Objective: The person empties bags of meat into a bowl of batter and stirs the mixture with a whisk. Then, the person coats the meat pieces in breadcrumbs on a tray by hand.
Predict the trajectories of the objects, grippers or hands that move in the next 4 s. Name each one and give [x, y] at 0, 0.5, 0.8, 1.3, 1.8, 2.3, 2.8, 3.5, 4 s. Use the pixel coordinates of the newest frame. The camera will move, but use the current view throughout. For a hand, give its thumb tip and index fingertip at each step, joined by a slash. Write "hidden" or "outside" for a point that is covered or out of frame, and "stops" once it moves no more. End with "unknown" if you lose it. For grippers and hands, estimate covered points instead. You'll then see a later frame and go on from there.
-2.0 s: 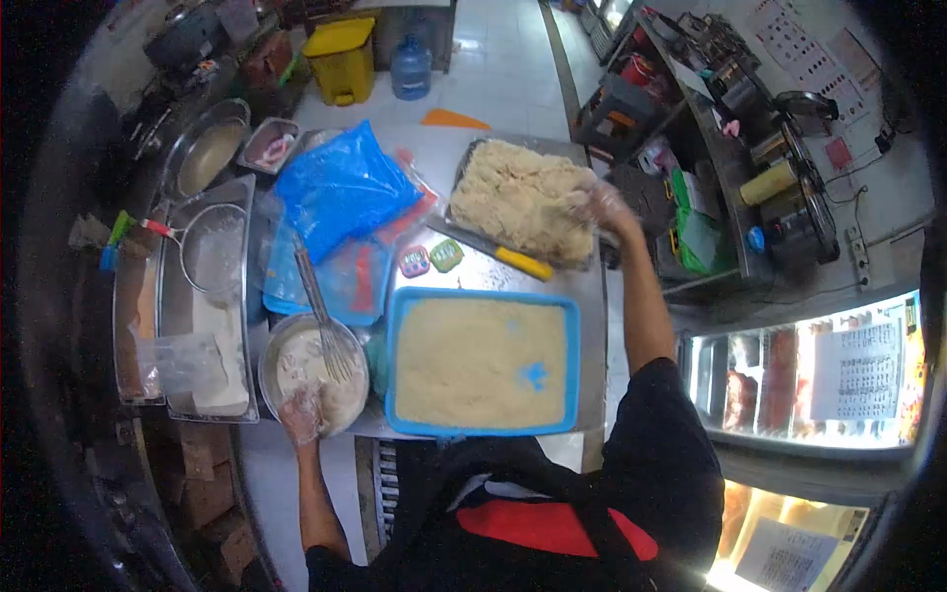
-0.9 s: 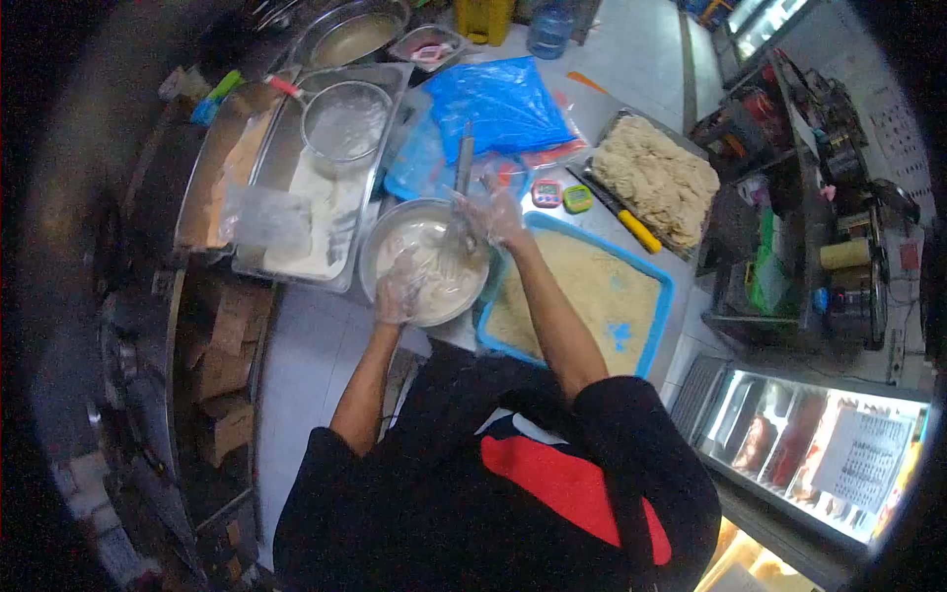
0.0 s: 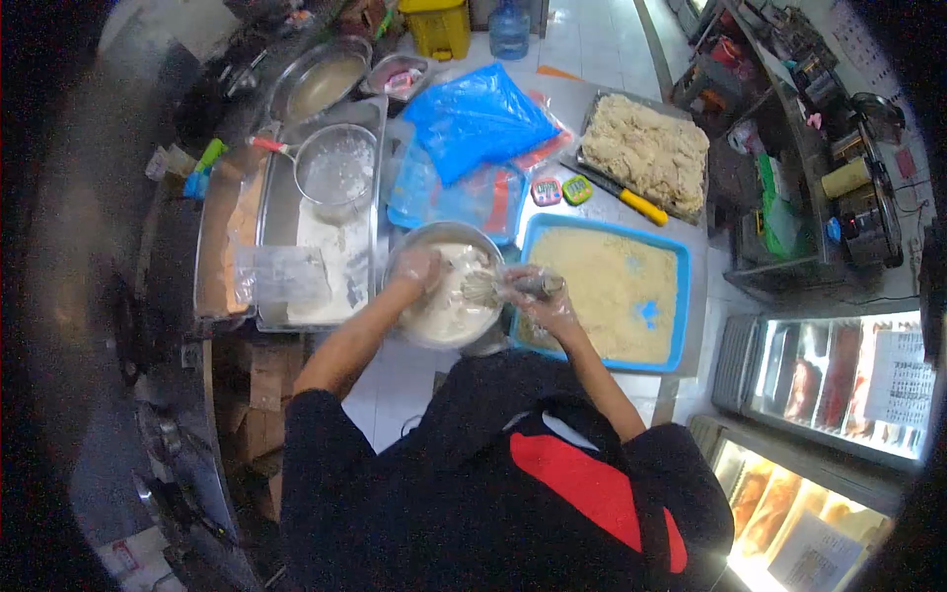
left hand: [442, 266]/[429, 268] [446, 265]/[434, 264] [450, 273]/[436, 270] [429, 264]/[418, 262] [415, 276]/[406, 268] [427, 278]/[417, 270] [440, 275]/[431, 278] stops
right hand: [508, 295]/[510, 283] [511, 292]/[513, 279] [510, 291]/[513, 277] [511, 286]/[517, 275] [515, 269]/[523, 257] [518, 281]/[528, 267] [510, 309]/[504, 296] [528, 298]/[535, 281] [535, 295]/[543, 277]

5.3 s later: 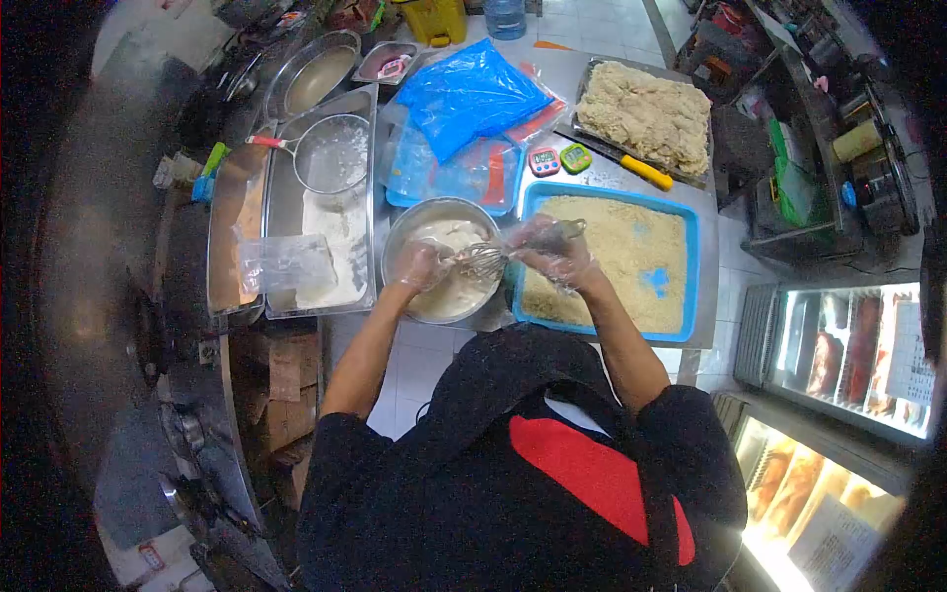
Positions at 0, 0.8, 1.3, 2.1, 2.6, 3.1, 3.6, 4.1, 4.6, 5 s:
metal whisk: [511, 250] [512, 246] [509, 245] [494, 241] [495, 238] [504, 242] [485, 235] stops
piece of meat: [447, 262] [419, 256] [426, 251] [431, 266] [420, 259] [413, 257] [408, 252] [418, 265] [423, 251] [596, 256]
left hand: [444, 263]/[440, 255] [411, 251]/[411, 243] [416, 255]/[419, 243] [407, 259]/[406, 256] [411, 253]/[410, 241] [405, 247]/[401, 237] [396, 249]/[385, 248] [404, 260]/[402, 260] [419, 258]/[412, 254] [560, 272]/[552, 262]
right hand: [517, 259]/[520, 242] [523, 248]/[531, 233] [516, 245]/[523, 232] [509, 237]/[511, 227] [507, 234]/[514, 223] [519, 232]/[527, 225] [556, 192]/[557, 190] [699, 273]/[705, 266] [691, 267]/[699, 268] [658, 272]/[675, 247]

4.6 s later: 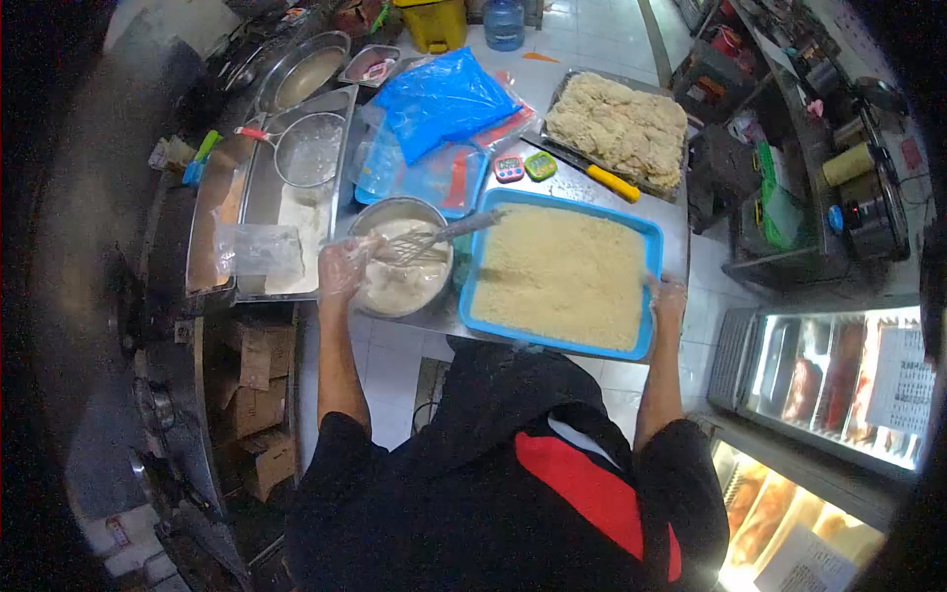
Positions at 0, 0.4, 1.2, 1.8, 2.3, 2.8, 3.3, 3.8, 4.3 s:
piece of meat: [374, 246] [540, 259] [552, 271] [559, 264] [549, 270] [544, 282] [545, 269] [543, 249] [524, 280]
left hand: [369, 251]/[364, 247] [500, 272]/[494, 262] [387, 273]/[380, 270] [388, 272]/[380, 275] stops
right hand: [652, 280]/[662, 282] [611, 281]/[634, 258] [564, 264]/[578, 252] [567, 282]/[596, 257] [543, 255]/[564, 240] [552, 298]/[559, 251] [546, 266]/[545, 243] [541, 244]/[541, 225] [567, 259]/[570, 240]

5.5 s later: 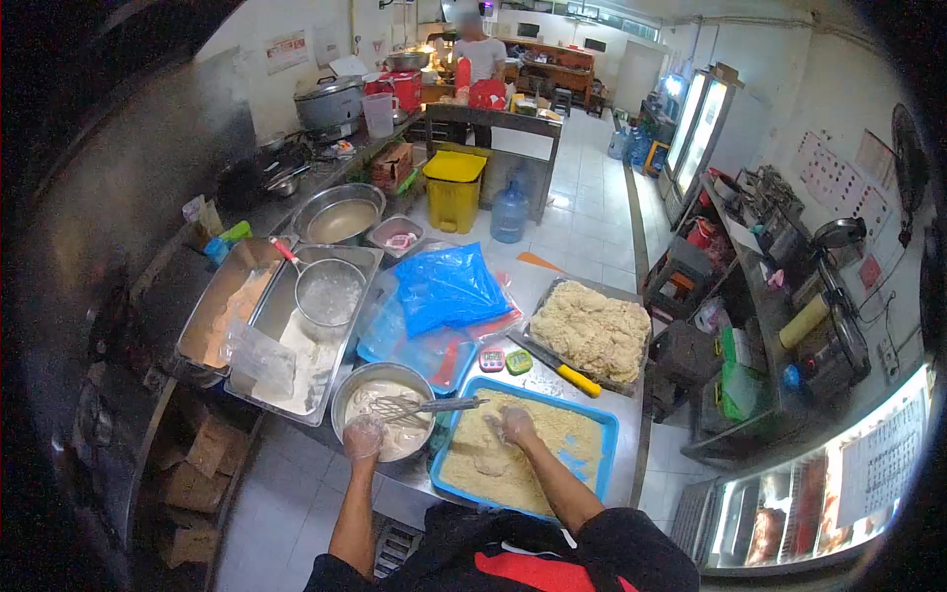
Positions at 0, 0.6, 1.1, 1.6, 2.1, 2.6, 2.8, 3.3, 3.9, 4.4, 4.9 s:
piece of meat: [490, 456] [484, 445] [482, 448] [482, 447] [472, 445] [471, 443] [472, 445] [486, 442] [487, 444] [484, 451] [480, 458]
right hand: [489, 420]/[502, 415] [463, 439]/[474, 417] [461, 445]/[472, 417] [458, 444]/[473, 415] [448, 443]/[462, 413] [451, 438]/[464, 414] [452, 440]/[464, 416] [473, 430]/[483, 404] [476, 424]/[485, 406] [520, 443]/[522, 438] [456, 455]/[468, 422]

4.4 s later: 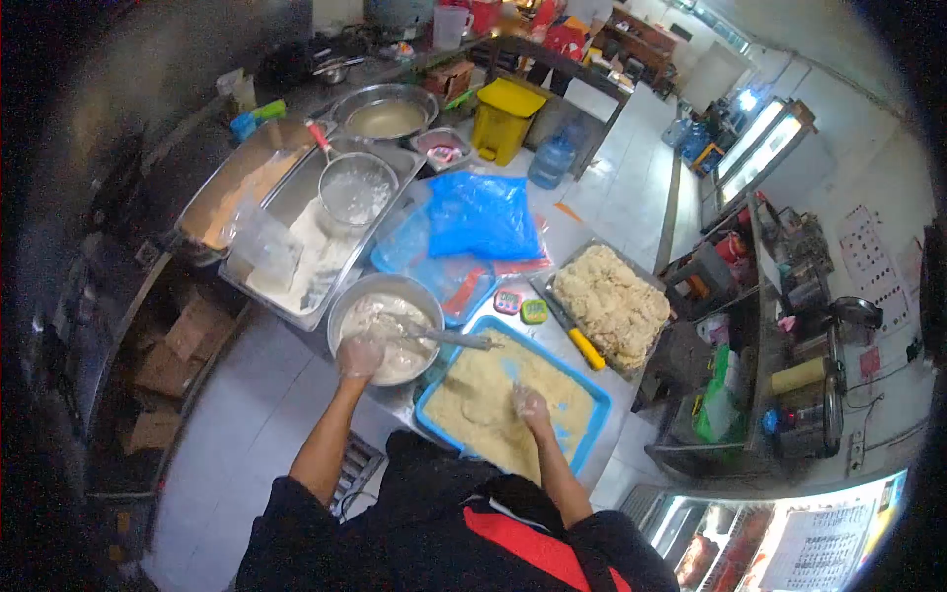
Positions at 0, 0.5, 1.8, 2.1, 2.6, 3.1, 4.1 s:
piece of meat: [478, 396] [474, 403] [515, 399] [487, 401] [493, 407] [507, 405] [505, 393]
right hand: [515, 397]/[518, 392] [451, 394]/[472, 363] [506, 402]/[521, 376] [508, 430]/[526, 407] [485, 403]/[489, 387] [515, 402]/[527, 392] [521, 391]/[524, 394]

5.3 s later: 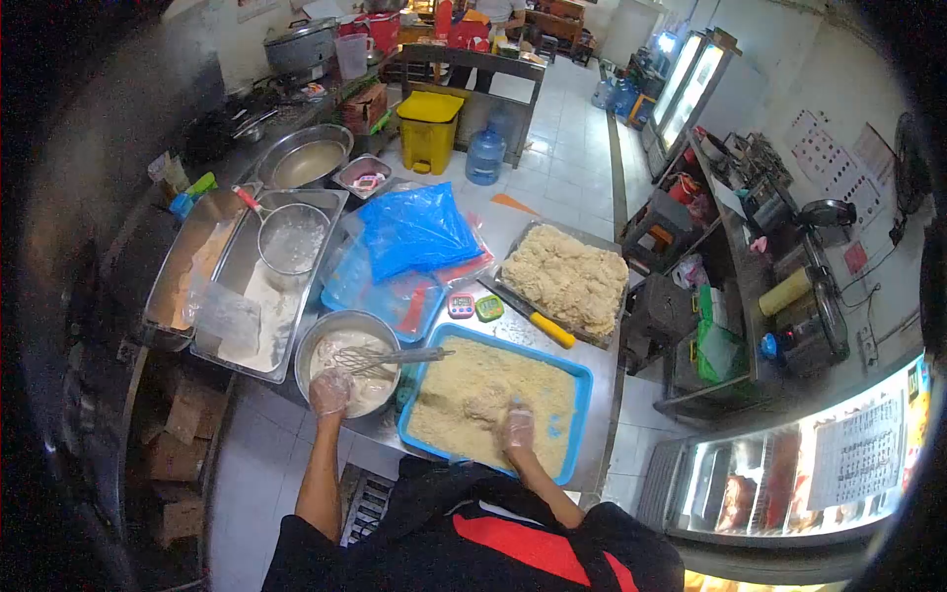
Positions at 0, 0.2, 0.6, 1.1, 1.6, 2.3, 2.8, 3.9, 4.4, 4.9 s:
right hand: [501, 421]/[511, 408] [510, 412]/[517, 399] [473, 413]/[480, 389] [484, 406]/[486, 406] [486, 419]/[501, 395] [455, 417]/[470, 382] [482, 390]/[479, 383] [507, 416]/[516, 394] [512, 387]/[504, 387] [475, 421]/[488, 390]

